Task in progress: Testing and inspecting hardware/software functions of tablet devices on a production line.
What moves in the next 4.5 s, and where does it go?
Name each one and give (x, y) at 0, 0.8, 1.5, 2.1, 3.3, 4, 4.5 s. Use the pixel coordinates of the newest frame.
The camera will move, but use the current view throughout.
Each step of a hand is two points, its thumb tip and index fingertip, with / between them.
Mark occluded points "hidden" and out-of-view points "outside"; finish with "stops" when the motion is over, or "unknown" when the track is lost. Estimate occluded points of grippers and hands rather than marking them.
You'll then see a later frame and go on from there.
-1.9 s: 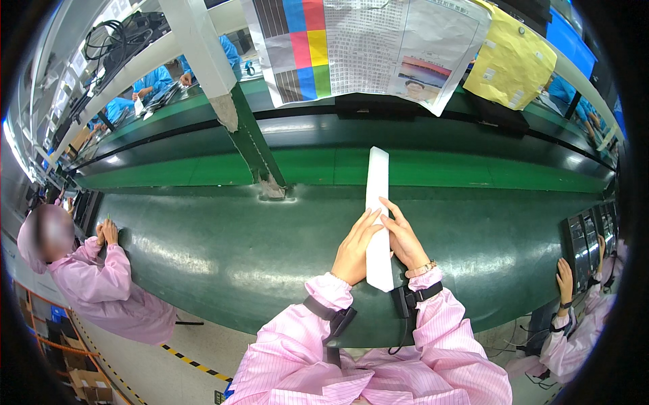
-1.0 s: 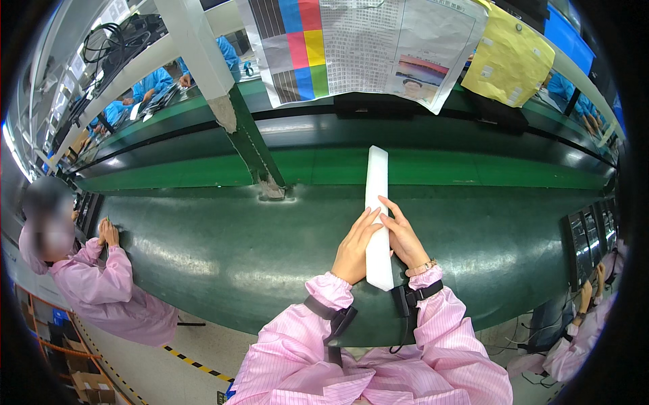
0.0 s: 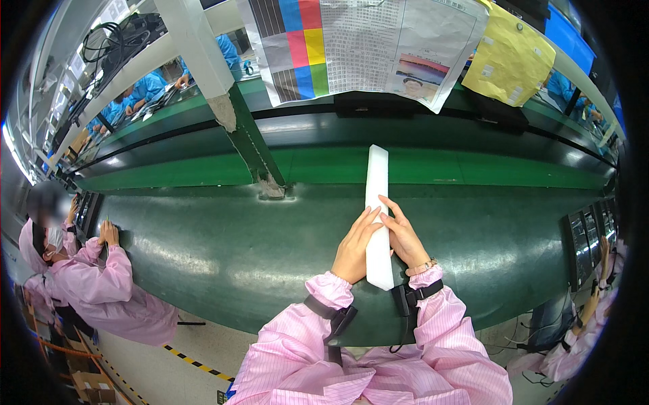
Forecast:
white foam strip: (378, 216) (375, 218) (365, 213) (337, 232) (322, 245) stops
black foam tray: (584, 240) (584, 240) (536, 265) (522, 253) (388, 236) stops
black tablet: (579, 244) (579, 244) (518, 267) (502, 255) (342, 239) stops
black tablet: (592, 236) (592, 236) (557, 263) (544, 259) (432, 239) stops
left hand: (389, 249)/(382, 224) (387, 252)/(380, 227) (375, 249)/(385, 227) (346, 278)/(364, 266) (333, 255)/(357, 232) (331, 286)/(325, 259) (334, 288)/(324, 260)
right hand: (383, 214)/(380, 198) (382, 218)/(378, 201) (494, 273)/(505, 264) (473, 242)/(482, 236) (451, 255)/(450, 242) (462, 244)/(464, 217) (505, 263)/(512, 252)

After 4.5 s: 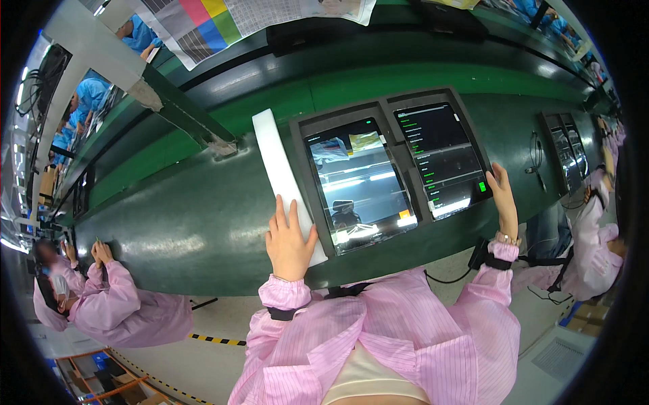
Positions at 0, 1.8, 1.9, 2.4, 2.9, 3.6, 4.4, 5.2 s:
white foam strip: (284, 187) (339, 175) (339, 174) (365, 136) (429, 130) (454, 132) (449, 145) (449, 145)
left hand: (312, 229)/(293, 203) (278, 222)/(250, 207) (278, 220)/(248, 204) (341, 219)/(327, 187) (378, 232)/(383, 208) (280, 187)/(270, 163) (280, 192)/(251, 169) (285, 194)/(252, 170)
right hand: (487, 174)/(493, 162) (358, 218)/(362, 185) (351, 222)/(358, 186) (387, 192)/(391, 160) (437, 180)/(442, 158) (462, 173)/(466, 156) (410, 154)/(400, 122) (348, 176)/(352, 149)

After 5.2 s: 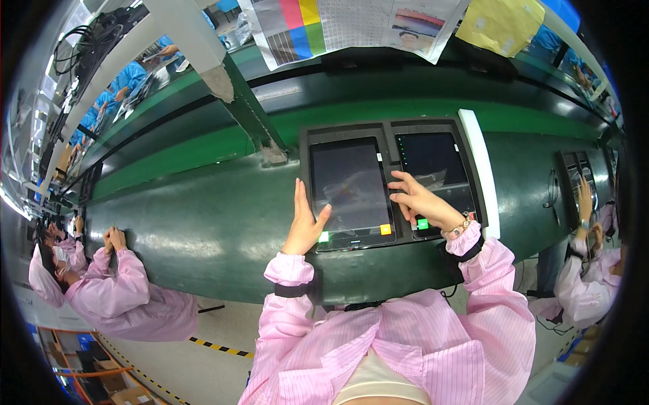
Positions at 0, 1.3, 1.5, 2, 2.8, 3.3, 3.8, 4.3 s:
black tablet: (351, 192) (370, 209) (372, 211) (348, 170) (337, 81) (344, 87) (357, 127) (371, 129)
left hand: (330, 208)/(298, 181) (317, 224)/(327, 207) (319, 226)/(327, 207) (299, 208)/(302, 186) (311, 162)/(312, 142) (308, 164)/(308, 151) (291, 126)/(314, 125) (332, 197)/(282, 148)
right hand: (393, 198)/(395, 174) (432, 137)/(432, 109) (435, 141)/(435, 113) (425, 135)/(398, 136) (404, 30)/(379, 30) (413, 38)/(389, 37) (430, 83)/(406, 80) (452, 88)/(430, 89)

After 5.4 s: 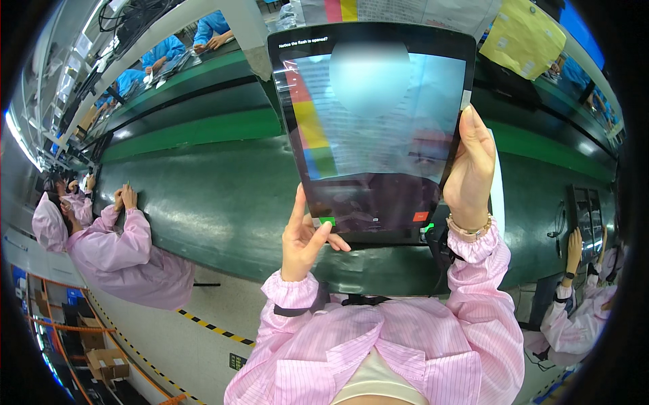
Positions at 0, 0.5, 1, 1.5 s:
black tablet: (371, 137) (369, 137) (375, 137) (380, 191)
left hand: (326, 228)/(297, 181) (327, 228)/(297, 183) (329, 229)/(302, 183) (319, 205)/(335, 197)
right hand: (469, 114)/(441, 98) (468, 115)/(439, 98) (472, 113)/(446, 107) (453, 162)/(429, 159)

